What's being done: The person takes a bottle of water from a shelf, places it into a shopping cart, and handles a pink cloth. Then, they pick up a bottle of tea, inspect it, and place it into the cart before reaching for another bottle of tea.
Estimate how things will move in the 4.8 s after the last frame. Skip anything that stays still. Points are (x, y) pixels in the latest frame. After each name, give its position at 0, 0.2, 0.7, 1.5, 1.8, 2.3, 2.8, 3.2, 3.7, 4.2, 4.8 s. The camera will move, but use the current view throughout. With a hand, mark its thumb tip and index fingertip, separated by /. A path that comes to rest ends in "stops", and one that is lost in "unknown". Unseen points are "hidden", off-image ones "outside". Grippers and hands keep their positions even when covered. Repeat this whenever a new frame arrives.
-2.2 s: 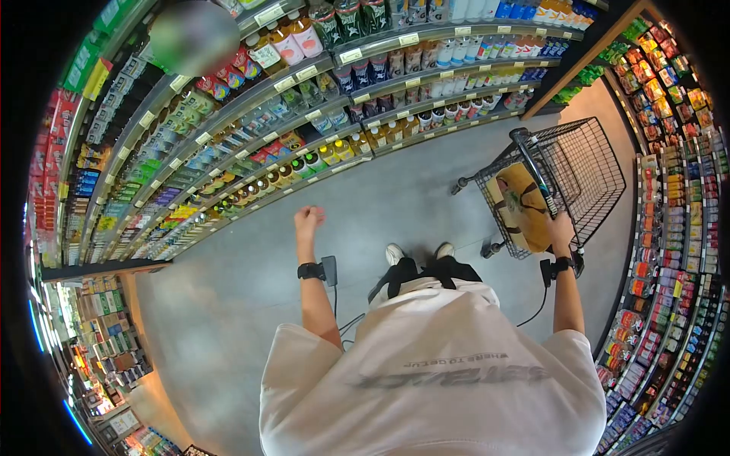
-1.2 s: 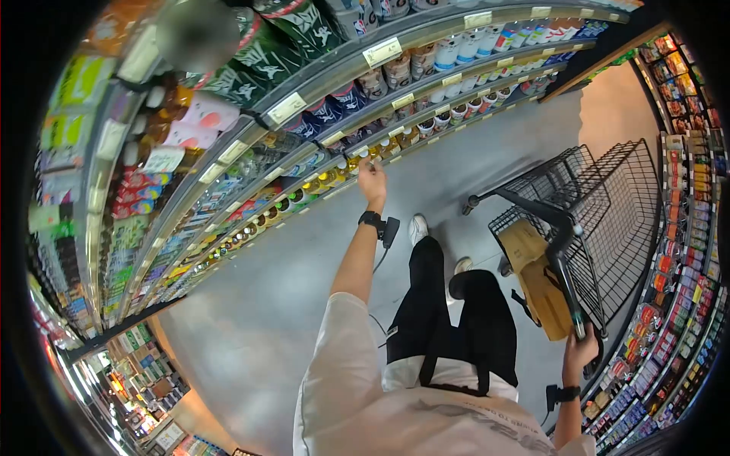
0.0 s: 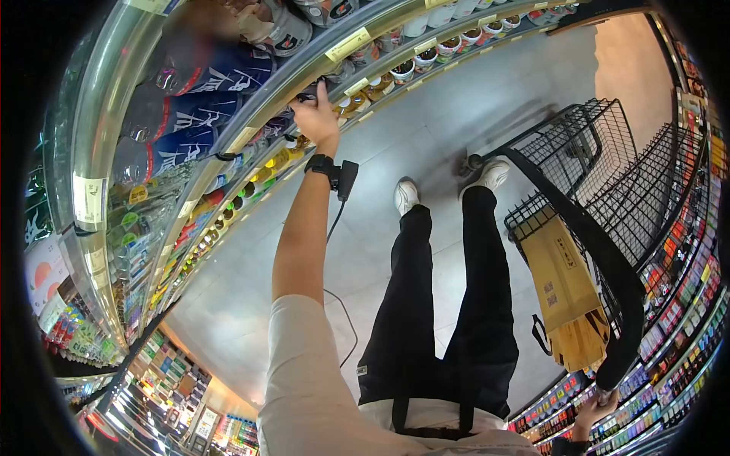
black wire shopping cart: (593, 205) (594, 205) (596, 204) (595, 205) (594, 206) (596, 207) (598, 208) (598, 208) (600, 206) (612, 207) (613, 207)
left hand: (318, 85)/(300, 94) (319, 75)/(302, 96) (314, 81)/(319, 100) (321, 79)/(325, 102) (318, 80)/(317, 92) (316, 112)/(308, 119) (292, 96)/(272, 117) (291, 108)/(284, 117) (360, 194)/(365, 200) (385, 211)/(387, 215) (393, 194)/(395, 197)

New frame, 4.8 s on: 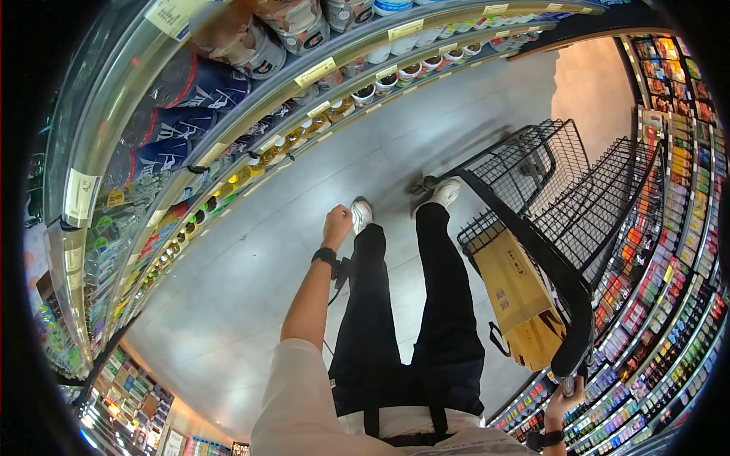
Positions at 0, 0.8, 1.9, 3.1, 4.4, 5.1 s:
left hand: (348, 212)/(350, 215) (316, 88)/(297, 100) (301, 86)/(296, 92) (295, 82)/(282, 77) (298, 89)/(296, 91) (303, 93)/(295, 87)
right hand: (566, 384)/(568, 383) (566, 382)/(580, 378) (570, 374)/(574, 385) (572, 376)/(577, 376) (567, 382)/(585, 375) (561, 381)/(587, 376)

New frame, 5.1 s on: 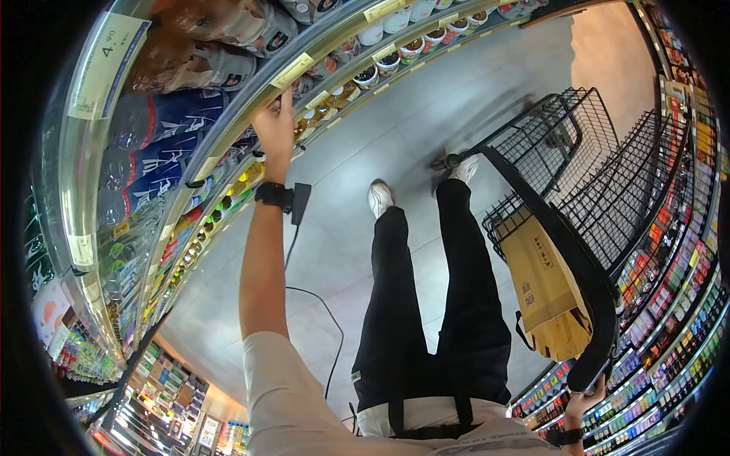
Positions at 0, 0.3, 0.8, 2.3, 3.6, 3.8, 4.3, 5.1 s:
black wire shopping cart: (579, 199) (579, 198) (577, 197) (579, 197) (580, 197) (581, 197) (587, 198) (655, 269)
left hand: (290, 90)/(282, 85) (313, 106)/(298, 99) (320, 62)/(316, 68) (333, 67)/(315, 87) (371, 211)/(367, 207) (374, 208)/(372, 207) (399, 193)/(399, 194) (486, 197)/(473, 204)
right hand: (579, 379)/(605, 376) (576, 380)/(604, 377) (575, 382)/(603, 379) (581, 381)/(602, 378) (585, 381)/(601, 378) (585, 381)/(601, 377) (592, 376)/(590, 384) (590, 382)/(597, 382)

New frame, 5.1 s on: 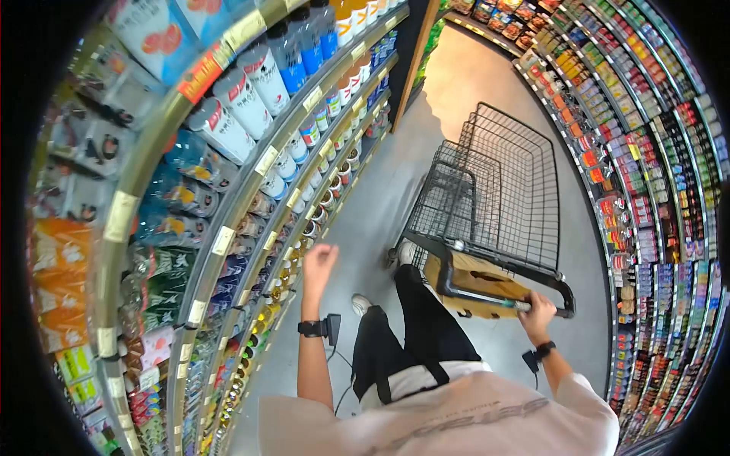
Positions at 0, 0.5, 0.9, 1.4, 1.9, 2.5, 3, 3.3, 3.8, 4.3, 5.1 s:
black wire shopping cart: (490, 211) (516, 219) (536, 219) (542, 226) (542, 225) (544, 234) (532, 254) (535, 265) (523, 280) (501, 319) (498, 397)
left hand: (334, 249)/(334, 253) (453, 406)/(446, 415) (637, 434)/(661, 408) unknown
right hand: (523, 305)/(527, 300) (520, 298)/(527, 291) (526, 294)/(530, 285) (530, 288)/(537, 280) (530, 287)/(536, 280) (530, 299)/(535, 286) (525, 310)/(529, 288) (528, 327)/(530, 305) (522, 321)/(523, 302) (525, 341)/(533, 325) (513, 391)/(523, 380)

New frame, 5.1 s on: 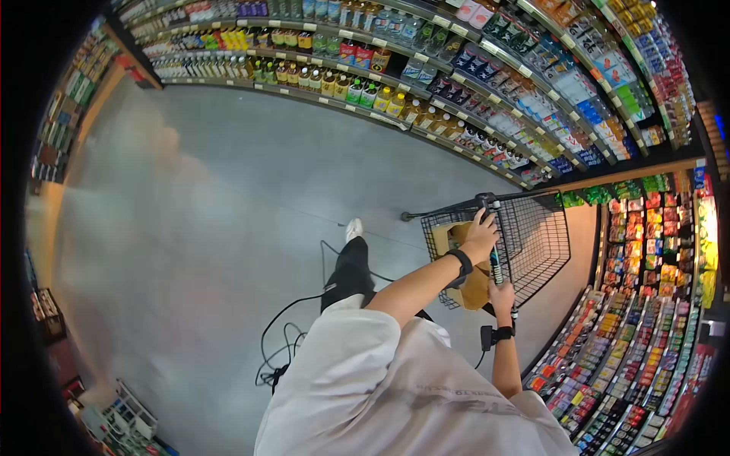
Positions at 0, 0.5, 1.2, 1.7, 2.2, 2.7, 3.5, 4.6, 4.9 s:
black wire shopping cart: (510, 245) (444, 270) (352, 273) (373, 254) (449, 213) (484, 168) (487, 171) (500, 187) (503, 191)
left hand: (484, 248)/(494, 237) (414, 292)/(425, 281) (314, 320)/(324, 296) (307, 278)/(320, 255) (364, 201)/(377, 187) (425, 79)/(426, 84) (395, 65)/(393, 69) stops
right hand: (490, 280)/(497, 288) (437, 315)/(439, 324) (353, 341)/(361, 346) (334, 314)/(344, 320) (371, 242)/(377, 243) (437, 194)/(446, 198) (479, 211)/(487, 214) (508, 229)/(518, 244) (510, 233)/(522, 252)

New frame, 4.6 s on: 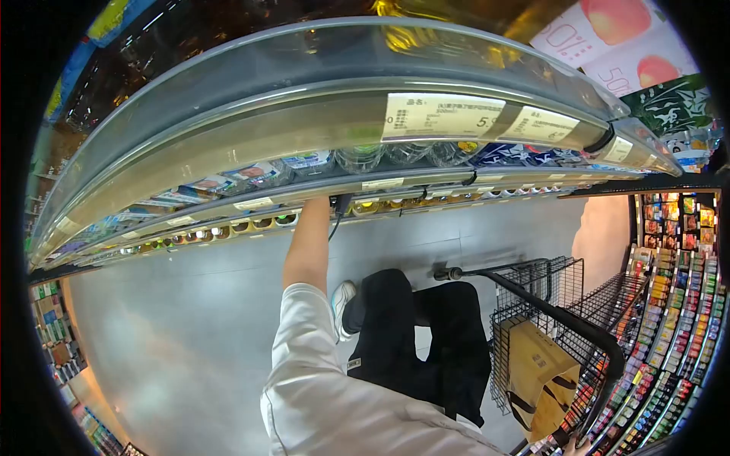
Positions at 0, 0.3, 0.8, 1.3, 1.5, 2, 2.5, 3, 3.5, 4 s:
black wire shopping cart: (565, 319) (568, 318) (571, 320) (571, 321) (572, 319) (574, 321) (572, 325) (572, 331) (610, 357) hidden
amber tea bottle with white cap: hidden hidden hidden hidden hidden hidden hidden (331, 211) (361, 275) outside
left hand: (326, 155)/(323, 156) (322, 153)/(320, 154) (321, 147)/(318, 149) (324, 153)/(321, 155) (331, 164)/(328, 165) (344, 173)/(341, 174) (339, 179)/(334, 186) (346, 210)/(318, 197) (378, 282)/(366, 256) outside/(608, 450)
right hand: (571, 434)/(580, 435) (573, 435)/(583, 436) (574, 440)/(591, 432) (583, 425)/(584, 429) (584, 421)/(586, 424) (584, 417)/(587, 418) (579, 420)/(587, 417) (578, 424)/(578, 429) (573, 432)/(578, 427) outside

